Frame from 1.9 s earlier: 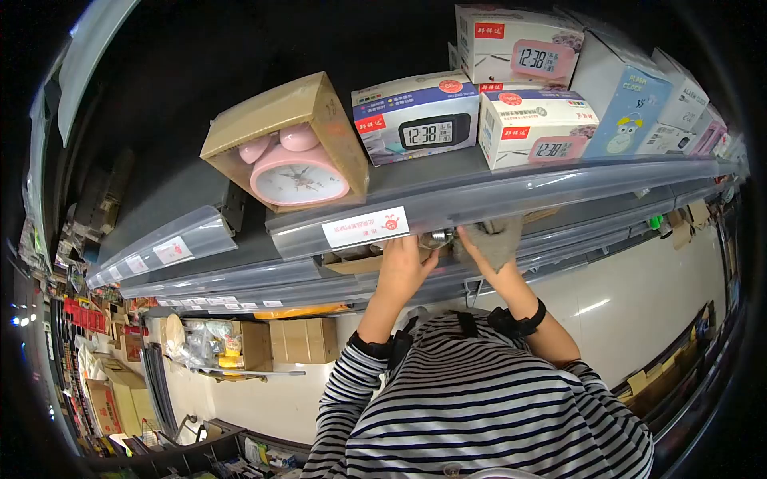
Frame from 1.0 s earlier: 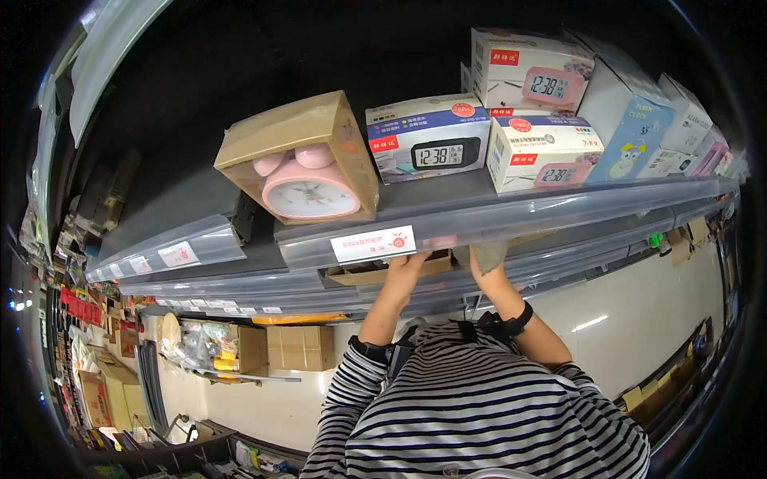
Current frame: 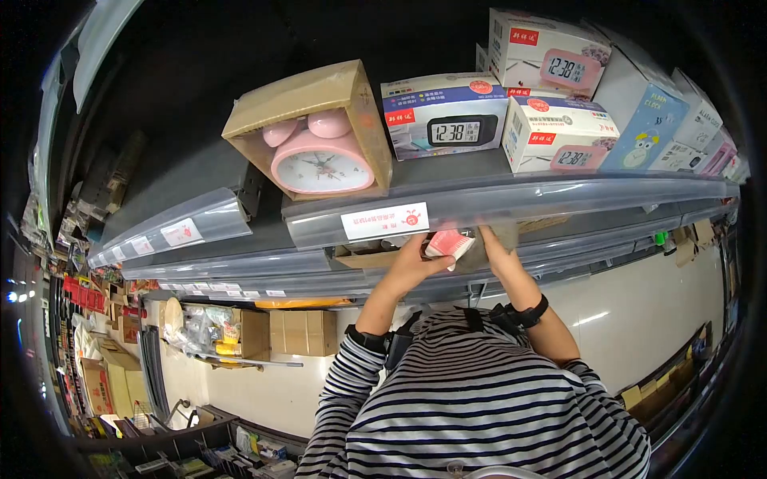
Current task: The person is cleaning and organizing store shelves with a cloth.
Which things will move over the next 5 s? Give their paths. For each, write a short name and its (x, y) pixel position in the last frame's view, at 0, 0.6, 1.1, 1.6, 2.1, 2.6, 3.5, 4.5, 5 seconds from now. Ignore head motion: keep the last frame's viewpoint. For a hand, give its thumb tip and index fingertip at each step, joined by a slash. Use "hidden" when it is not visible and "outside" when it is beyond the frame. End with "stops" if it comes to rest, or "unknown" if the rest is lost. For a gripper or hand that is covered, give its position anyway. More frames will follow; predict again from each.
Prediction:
grey cleaning cloth: (489, 243) (445, 245) (455, 245) (463, 247) (471, 248) (488, 245) (500, 252) (478, 259) (499, 258)
red and white paper bulb sleeve: (447, 245) (413, 240) hidden hidden hidden hidden hidden hidden hidden
left hand: (452, 256)/(443, 227) (420, 240)/(410, 221) (384, 204)/(376, 196) (392, 217)/(382, 201) (393, 219)/(383, 202) (398, 214)/(392, 199) (379, 245)/(371, 221) (445, 253)/(451, 222) (463, 248)/(444, 225)
right hand: (477, 214)/(479, 204) (452, 214)/(441, 209) (466, 217)/(453, 213) (477, 220)/(459, 218) (489, 219)/(474, 214) (498, 239)/(492, 224) (496, 247)/(493, 227) (459, 260)/(453, 231) (488, 225)/(476, 218)

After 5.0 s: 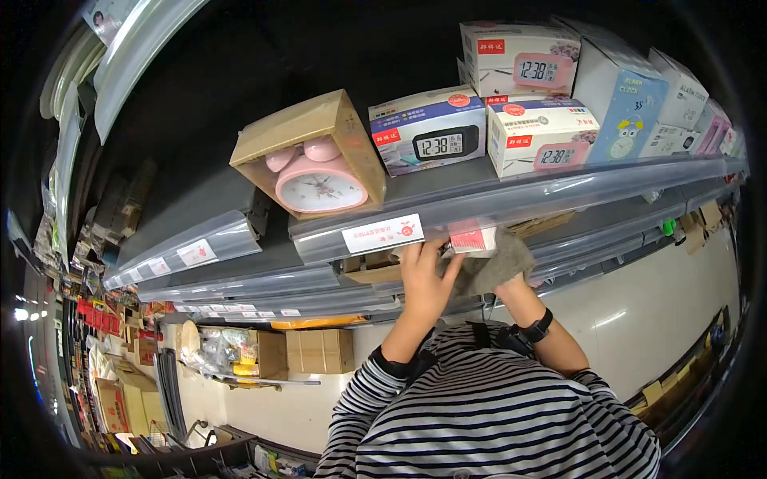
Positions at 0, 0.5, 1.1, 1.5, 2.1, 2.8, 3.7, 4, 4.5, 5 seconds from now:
grey cleaning cloth: (500, 262) (495, 259) (508, 257) (500, 262) (489, 271) (483, 272) (484, 271) (502, 265) (502, 267) (487, 261)
clear glass light bulb: hidden (485, 240) (486, 241) (468, 253) (469, 266) (462, 267) (459, 256) (474, 256) (472, 256) (403, 259)
red and white paper bulb sleeve: (472, 237) (457, 245) (397, 251) hidden hidden hidden hidden hidden hidden hidden
left hand: (461, 254)/(441, 234) (438, 249)/(433, 249) (394, 245)/(377, 236) (458, 250)/(449, 247) (468, 276)/(463, 257) (467, 269)/(455, 262) (462, 248)/(446, 249) (475, 270)/(467, 234) (468, 288)/(468, 243) (416, 267)/(408, 253)
right hand: (486, 232)/(474, 226) (494, 233)/(483, 226) (506, 224)/(493, 222) (475, 248)/(476, 229) (478, 243)/(468, 240) (468, 257)/(464, 243) (474, 244)/(466, 242) (488, 234)/(479, 237) (494, 242)/(481, 238) (488, 236)/(475, 234)

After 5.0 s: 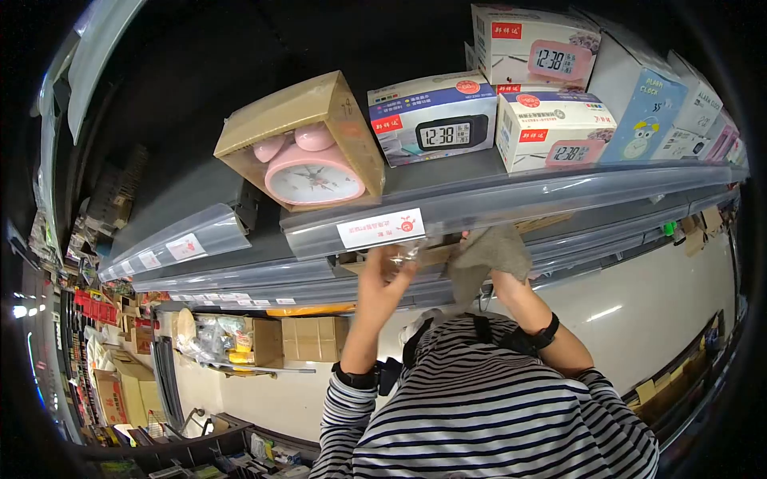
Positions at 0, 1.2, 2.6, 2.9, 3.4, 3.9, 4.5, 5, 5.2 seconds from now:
grey cleaning cloth: (489, 257) (502, 258) (481, 259) (487, 255) (508, 254) (511, 256) (511, 253) (490, 250) (496, 251)
clear glass light bulb: (401, 254) hidden (454, 242) (462, 241) (474, 240) (487, 239) (484, 233) (456, 242) (458, 241)
red and white paper bulb sleeve: hidden hidden (433, 247) (440, 245) (480, 251) (464, 253) (469, 243) (466, 238) (472, 234)
left hand: (415, 262)/(407, 247) (408, 236)/(399, 223) (427, 254)/(422, 235) (436, 257)/(422, 242) (467, 270)/(462, 255) (451, 252)/(454, 244) (466, 250)/(461, 223) (479, 254)/(456, 222) (478, 257)/(455, 220)
right hand: (491, 232)/(477, 229) (508, 237)/(497, 231) (453, 257)/(455, 236) (459, 246)/(461, 227) (498, 232)/(488, 227) (489, 243)/(492, 220) (477, 261)/(490, 219) (464, 256)/(469, 228) (468, 260)/(471, 228)

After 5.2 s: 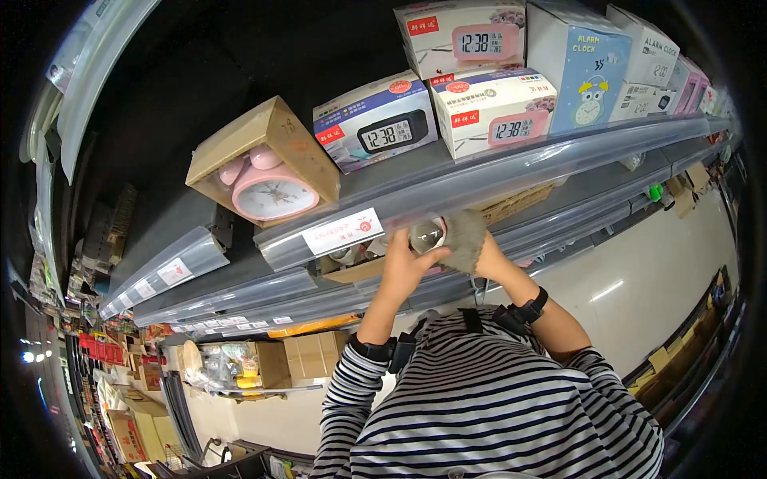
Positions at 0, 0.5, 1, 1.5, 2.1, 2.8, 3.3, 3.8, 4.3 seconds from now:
grey cleaning cloth: (465, 239) (480, 236) (523, 232) (527, 245) (510, 252) (511, 258) (481, 252) (467, 250) (443, 248)
clear glass light bulb: hidden hidden hidden hidden hidden hidden (392, 242) (374, 253) hidden
left hand: (447, 248)/(421, 216) (456, 244)/(430, 215) (404, 210)/(395, 196) (419, 202)/(415, 191) (422, 233)/(411, 206) (420, 232)/(404, 217) (373, 221)/(374, 214) (357, 223)/(366, 222) (377, 216)/(386, 212)
right hand: (438, 253)/(437, 221) (455, 238)/(458, 210) (560, 222)/(531, 201) (561, 230)/(537, 213) (534, 244)/(513, 227) (496, 262)/(492, 236) (504, 222)/(478, 216) (482, 211)/(455, 210) (438, 233)/(432, 223)

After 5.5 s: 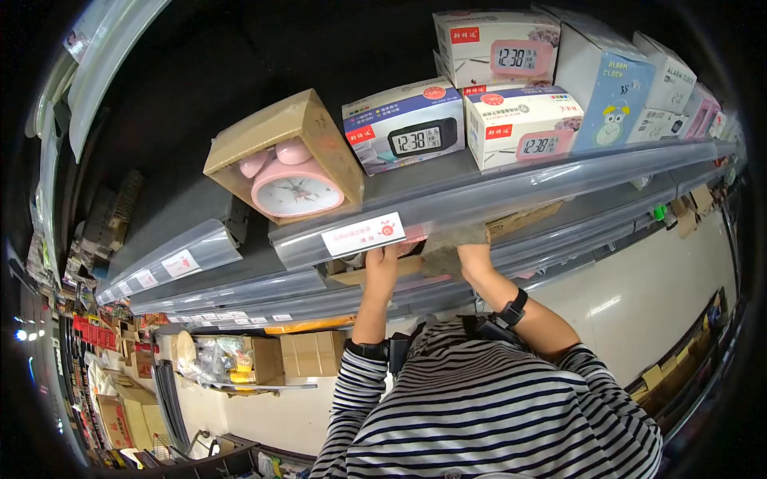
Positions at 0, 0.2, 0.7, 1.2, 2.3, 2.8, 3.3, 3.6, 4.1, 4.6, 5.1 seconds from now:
grey cleaning cloth: (448, 250) (449, 251) (451, 251) (454, 254) (477, 265) (474, 280) (468, 275) (458, 260) (458, 290) (434, 326) (485, 307)
clear glass light bulb: hidden hidden hidden (398, 248) (463, 250) (464, 290) (442, 272) (429, 267) (445, 287) (418, 319) (481, 295)
red and white paper bulb sleeve: (410, 238) (415, 238) (418, 240) (427, 228) hidden (415, 242) stops
left hand: (394, 236)/(393, 223) (398, 235)/(401, 228) (400, 237)/(400, 231) (377, 240)/(372, 231) (448, 251)/(444, 231) (444, 267)/(441, 248) (429, 258)/(423, 245) (419, 257)/(409, 250) (427, 276)/(416, 267) (424, 297)/(424, 313) (460, 298)/(457, 278)
right hand: (453, 223)/(455, 215) (451, 225)/(453, 215) (454, 228)/(455, 216) (457, 222)/(457, 212) (477, 230)/(463, 224) (465, 261)/(443, 264) (456, 256)/(441, 262) (446, 261)/(445, 243) (455, 271)/(451, 257) (436, 329)/(453, 298) (494, 284)/(483, 276)

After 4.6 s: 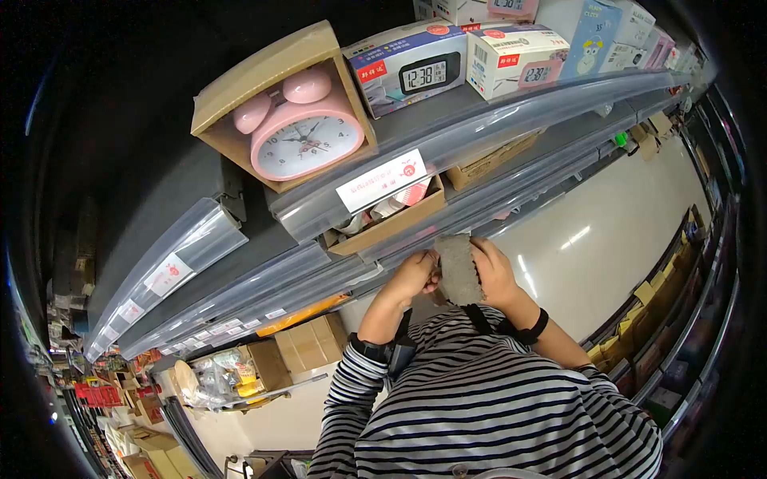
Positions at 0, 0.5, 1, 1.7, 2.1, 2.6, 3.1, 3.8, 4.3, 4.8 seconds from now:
grey cleaning cloth: (458, 268) (493, 241) (515, 222) (510, 206) (476, 194) (467, 213) (462, 201) (486, 202) (548, 205) (577, 183)
clear glass light bulb: (437, 266) (491, 228) (505, 203) (483, 205) (455, 189) hidden hidden hidden hidden hidden
red and white paper bulb sleeve: (411, 193) (411, 193) (424, 196) (443, 201) (433, 202) (425, 201) (403, 191) (395, 196) stops
left hand: (437, 243)/(439, 261) (479, 232)/(471, 213) (420, 178)/(416, 169) (420, 204)/(425, 198) (422, 206)/(425, 193) (424, 206)/(415, 190) (389, 195)/(379, 181) (465, 211)/(459, 193) (513, 201)/(518, 192) (561, 179)/(550, 184)
right hand: (460, 271)/(469, 235) (497, 217)/(483, 212) (521, 198)/(507, 194) (501, 207)/(511, 185) (469, 194)/(487, 170) (460, 200)/(462, 174) (468, 170)/(459, 162) (493, 194)/(487, 178) (541, 204)/(531, 194) (580, 182)/(566, 176)

